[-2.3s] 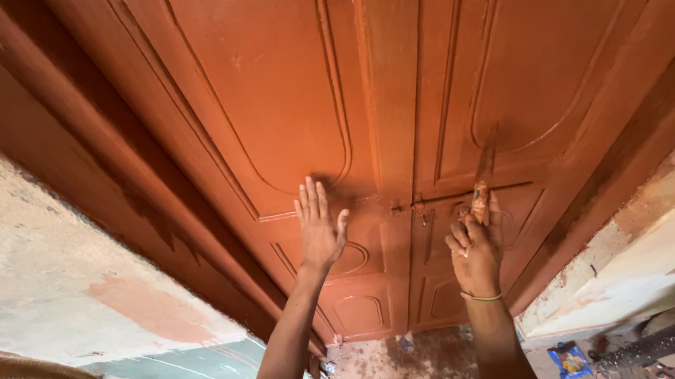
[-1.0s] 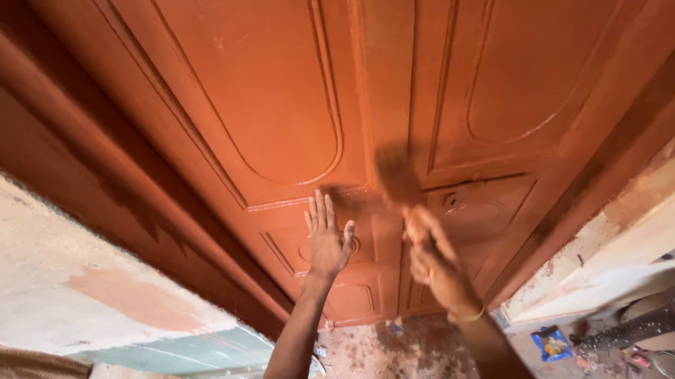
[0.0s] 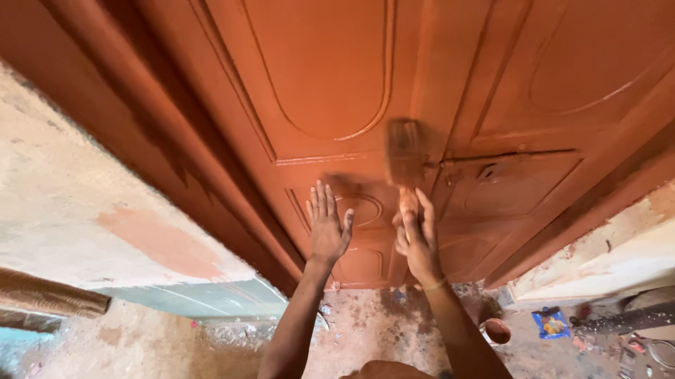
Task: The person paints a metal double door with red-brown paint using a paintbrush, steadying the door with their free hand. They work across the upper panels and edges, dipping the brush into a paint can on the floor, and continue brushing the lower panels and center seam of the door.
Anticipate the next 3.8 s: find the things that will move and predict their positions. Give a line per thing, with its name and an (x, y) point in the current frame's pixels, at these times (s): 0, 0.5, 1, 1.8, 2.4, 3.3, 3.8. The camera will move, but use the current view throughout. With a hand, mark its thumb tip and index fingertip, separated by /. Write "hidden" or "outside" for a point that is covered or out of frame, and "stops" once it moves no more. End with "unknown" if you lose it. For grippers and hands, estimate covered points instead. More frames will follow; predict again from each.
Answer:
paintbrush: (406, 177) (373, 225) (296, 225) (468, 230) (532, 220) (491, 229) (473, 256)
left hand: (353, 208)/(326, 181) (317, 209)/(291, 183) (280, 218)/(253, 192) (360, 219)/(339, 189) (420, 216)/(396, 187) (435, 230)/(408, 203) (447, 236)/(425, 206)
right hand: (401, 224)/(407, 199) (374, 243)/(378, 227) (301, 231)/(301, 221) (457, 230)/(450, 236) (513, 219)/(505, 214) (483, 244)/(489, 220) (463, 244)/(464, 226)

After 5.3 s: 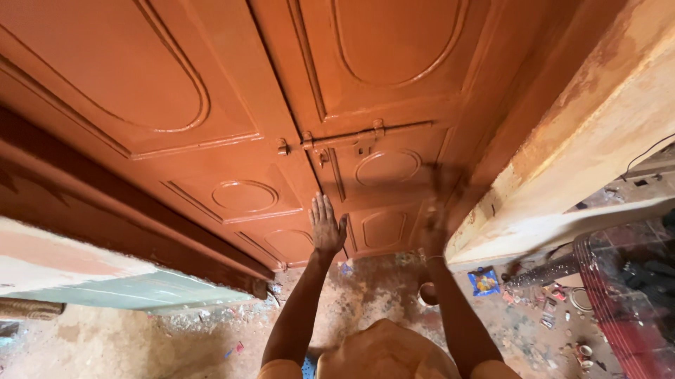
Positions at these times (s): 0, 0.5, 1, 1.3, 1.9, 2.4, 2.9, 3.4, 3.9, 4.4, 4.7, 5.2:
paintbrush: (436, 200) (431, 227) (480, 165) (452, 195) (404, 186) (394, 183) (434, 203) (433, 181) (434, 186) (382, 189) (369, 211) (365, 203)
left hand: (351, 205)/(324, 181) (372, 202)/(348, 176) (387, 204)/(365, 176) (373, 200)/(349, 173) (337, 192)/(310, 168) (354, 188)/(328, 162) (345, 194)/(321, 169) (346, 204)/(323, 175) (355, 196)/(328, 174) (342, 197)/(313, 177) (335, 201)/(307, 180) (347, 198)/(321, 176)
right hand: (419, 204)/(435, 182) (431, 228)/(428, 201) (464, 196)/(473, 170) (442, 195)/(455, 175) (406, 203)/(411, 193) (405, 201)/(407, 185) (430, 208)/(434, 198) (439, 203)/(435, 186) (432, 198)/(422, 186) (391, 200)/(400, 180) (371, 207)/(369, 200) (382, 211)/(380, 200)

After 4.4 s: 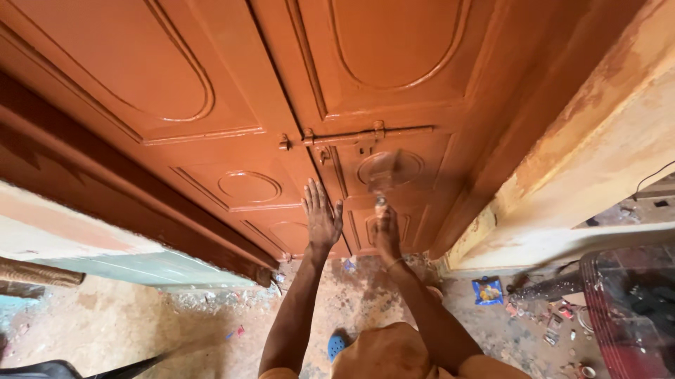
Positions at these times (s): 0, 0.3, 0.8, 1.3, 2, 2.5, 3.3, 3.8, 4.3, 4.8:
paintbrush: (381, 189) (368, 210) (365, 202) (443, 193) (397, 195) (463, 139) (454, 31) (400, 77) (354, 117) outside
left hand: (343, 194)/(316, 173) (336, 198)/(310, 176) (347, 196)/(324, 173) (357, 200)/(334, 177) (324, 202)/(297, 183) (323, 176)/(298, 146) (350, 129)/(325, 83) (340, 79)/(304, 29) (282, 85)/(236, 37) (244, 94)/(195, 44)
right hand: (389, 201)/(401, 182) (369, 207)/(370, 199) (381, 211)/(381, 200) (425, 201)/(439, 189) (392, 207)/(400, 196) (439, 187)/(459, 172) (507, 52)/(462, 19) outside (394, 127)/(347, 100) (339, 7)/outside

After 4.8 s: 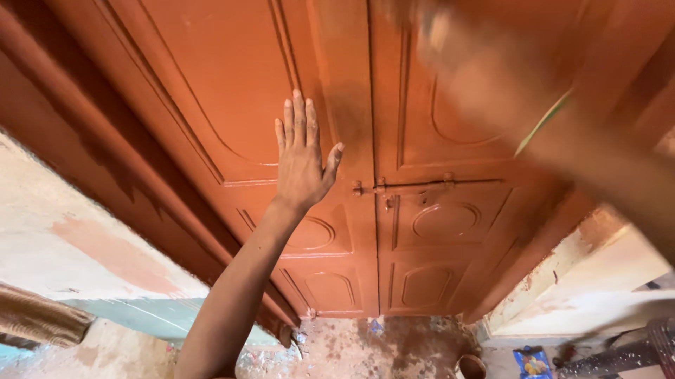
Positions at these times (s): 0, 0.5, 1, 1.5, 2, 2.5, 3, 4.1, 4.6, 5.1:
paintbrush: (422, 19) (386, 104) (363, 108) (382, 40) (375, 190) (396, 56) (374, 225) (363, 229) (335, 244) (335, 226)
left hand: (340, 144)/(306, 100) (324, 151)/(295, 109) (301, 157)/(269, 112) (304, 159)/(272, 115) (318, 167)/(288, 124) (327, 178)/(299, 138) (335, 199)/(308, 165) (343, 261)/(314, 237) (320, 239)/(298, 210) (315, 246)/(295, 215)
right hand: (465, 74)/(453, 39) (446, 147)/(391, 114) (406, 159)/(384, 129) (434, 121)/(384, 70) (379, 217)/(380, 204) (389, 124)/(386, 113) (384, 237)/(379, 233) (362, 257)/(364, 235) (336, 253)/(347, 237) (325, 259)/(332, 238)

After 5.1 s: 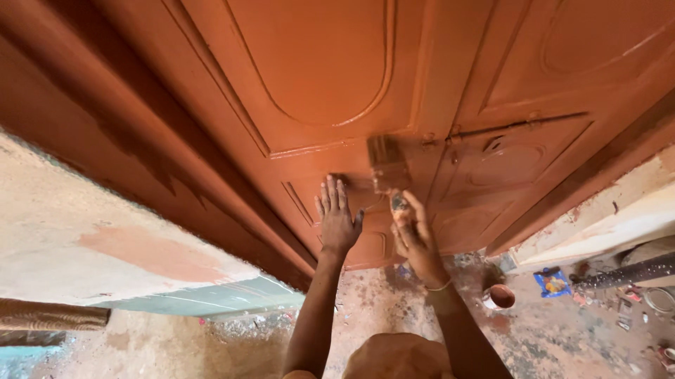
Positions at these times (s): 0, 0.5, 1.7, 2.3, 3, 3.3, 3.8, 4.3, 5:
paintbrush: (393, 184) (383, 241) (342, 227) (302, 230) (379, 256) (417, 269) (488, 307) (519, 310) (555, 320)
left hand: (363, 207)/(337, 177) (365, 214)/(338, 186) (322, 234)/(289, 214) (313, 246)/(279, 229) (366, 265)/(338, 238) (403, 279)/(376, 249) (478, 330)/(447, 297) (484, 327)/(462, 292) (515, 329)/(498, 300)
right hand: (390, 222)/(390, 197) (381, 227)/(384, 214) (342, 239)/(341, 222) (307, 242)/(309, 221) (372, 269)/(378, 252) (413, 279)/(418, 263) (480, 311)/(479, 293) (514, 326)/(521, 309) (549, 327)/(551, 316)

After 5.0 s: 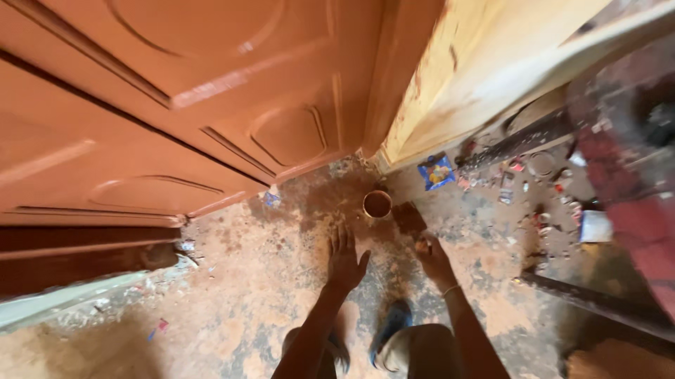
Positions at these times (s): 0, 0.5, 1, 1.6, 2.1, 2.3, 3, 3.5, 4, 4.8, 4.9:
paintbrush: (415, 228) (386, 209) (381, 207) (394, 196) (362, 165) (350, 171) (359, 136) (336, 135) (271, 161) (338, 138) (312, 145)
left hand: (370, 250)/(348, 220) (367, 219)/(354, 195) (372, 214)/(359, 191) (361, 209)/(347, 186) (318, 202)/(294, 185) (311, 204)/(286, 186) (323, 194)/(302, 173) (242, 167)/(208, 157) (239, 170)/(208, 154) stops
right hand: (407, 240)/(411, 223) (393, 214)/(392, 208) (388, 212)/(387, 210) (398, 201)/(395, 195) (379, 190)/(377, 175) (362, 189)/(361, 173) (351, 165)/(361, 148) (324, 167)/(337, 149) (287, 186)/(287, 167) (324, 168)/(333, 151) (311, 173)/(317, 156)

